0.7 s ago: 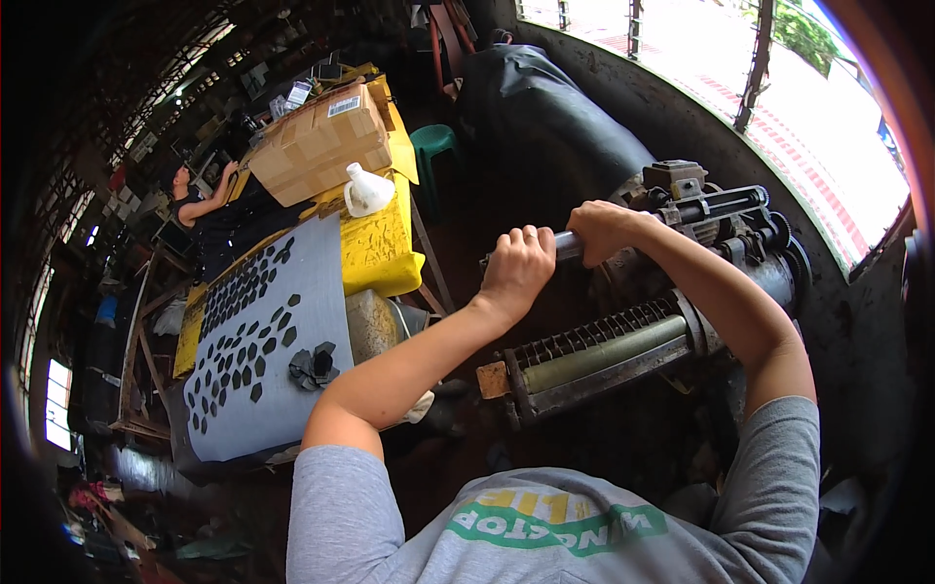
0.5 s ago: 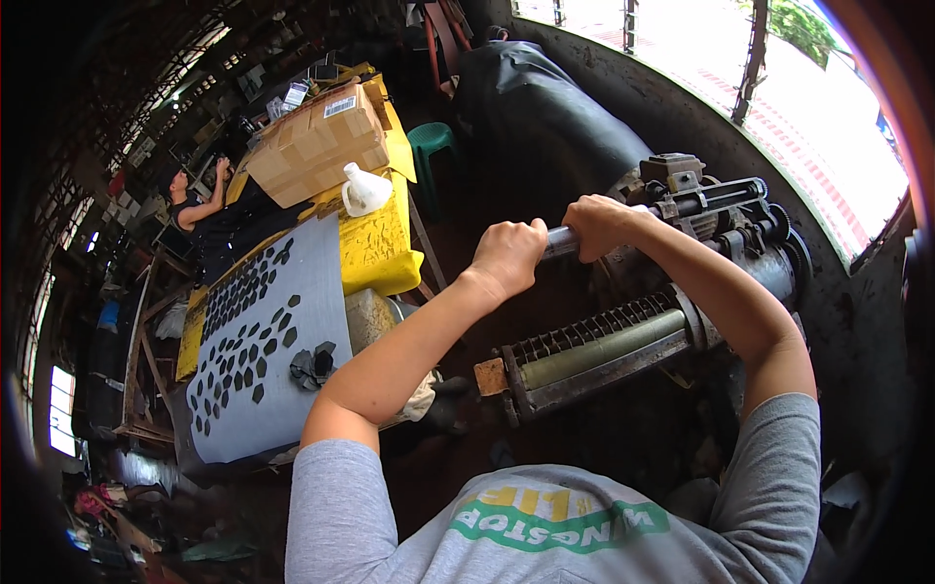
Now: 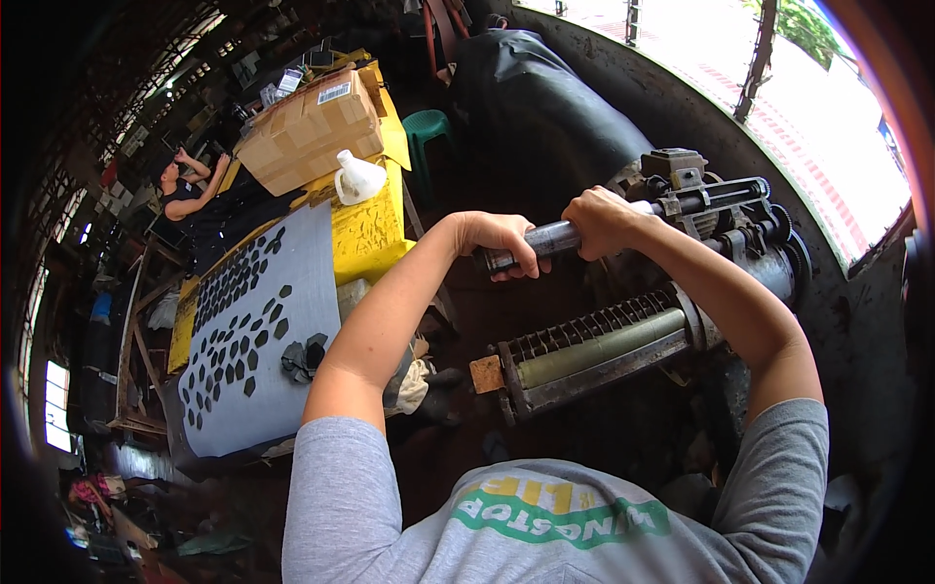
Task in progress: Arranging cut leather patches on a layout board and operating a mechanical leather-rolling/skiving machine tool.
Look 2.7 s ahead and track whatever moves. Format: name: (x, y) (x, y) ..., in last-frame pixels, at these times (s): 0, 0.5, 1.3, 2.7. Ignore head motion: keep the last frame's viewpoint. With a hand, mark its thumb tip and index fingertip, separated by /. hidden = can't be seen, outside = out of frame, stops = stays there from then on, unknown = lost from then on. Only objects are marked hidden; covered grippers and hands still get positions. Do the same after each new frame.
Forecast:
left hand: (539, 270)/(538, 268) (463, 234)/(464, 219) (519, 278)/(514, 264) (397, 174)/(480, 179)
right hand: (592, 247)/(584, 237) (594, 247)/(586, 236) (593, 245)/(585, 235) (470, 204)/(482, 151)

